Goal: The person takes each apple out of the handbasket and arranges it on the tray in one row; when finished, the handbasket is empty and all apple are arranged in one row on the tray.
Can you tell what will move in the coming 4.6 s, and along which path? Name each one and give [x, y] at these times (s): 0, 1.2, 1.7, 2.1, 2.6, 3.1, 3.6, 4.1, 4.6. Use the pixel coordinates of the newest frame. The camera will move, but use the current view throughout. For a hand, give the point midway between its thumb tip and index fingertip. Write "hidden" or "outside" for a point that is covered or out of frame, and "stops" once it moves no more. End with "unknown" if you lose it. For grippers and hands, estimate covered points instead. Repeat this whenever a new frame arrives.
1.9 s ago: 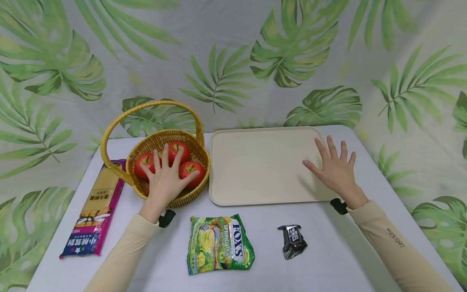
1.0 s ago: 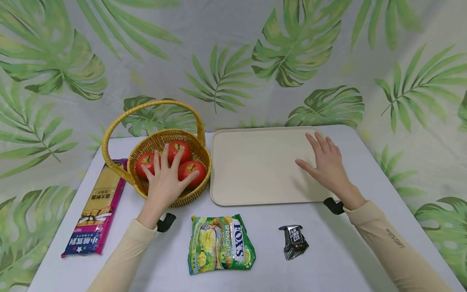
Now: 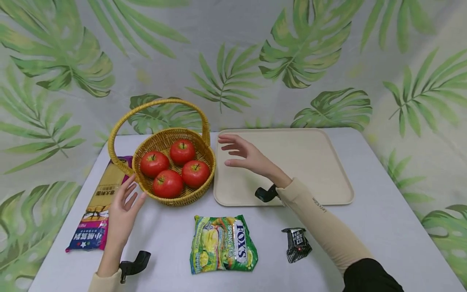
red apple: [196, 174] [193, 175] [193, 173] [194, 162] [221, 149] [239, 152] [230, 158] stops
left hand: [145, 183] [162, 186] stops
right hand: [226, 149] [193, 177] [192, 175] [191, 160] [220, 146] [237, 148] [228, 156] [229, 151] [213, 149]

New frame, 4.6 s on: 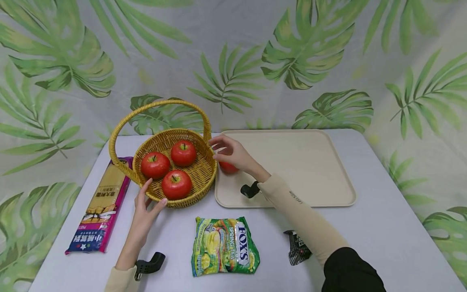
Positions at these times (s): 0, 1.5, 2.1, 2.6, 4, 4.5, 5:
red apple: [177, 184] [174, 182] [206, 159] [254, 146] [261, 160] stops
right hand: [215, 150] [174, 181] [206, 156] [255, 144] [257, 149] [214, 154] [184, 146]

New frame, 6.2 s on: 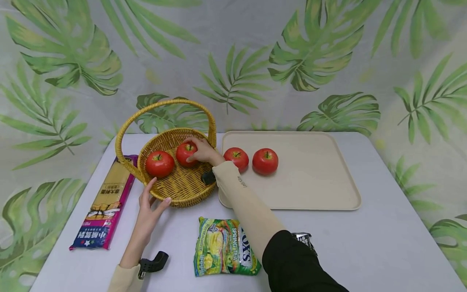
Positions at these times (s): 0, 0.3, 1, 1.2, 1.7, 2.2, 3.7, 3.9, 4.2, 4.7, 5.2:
red apple: [188, 153] [188, 152] [199, 153] [221, 153] [281, 149] [298, 160] [295, 163] stops
right hand: [189, 151] [188, 148] [202, 150] [224, 149] [283, 145] [301, 155] [244, 156] [221, 155] [196, 152] [180, 147] [168, 155]

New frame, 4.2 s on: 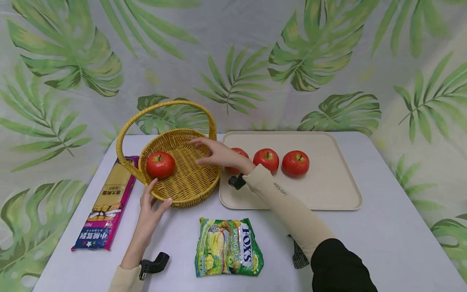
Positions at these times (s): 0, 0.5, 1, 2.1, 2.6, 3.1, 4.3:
red apple: [161, 165] [161, 165] [160, 164] [161, 168] [165, 160] [175, 164] [251, 142]
right hand: [197, 152] [180, 148] [168, 156] [165, 163] [171, 154] [178, 157] [254, 137]

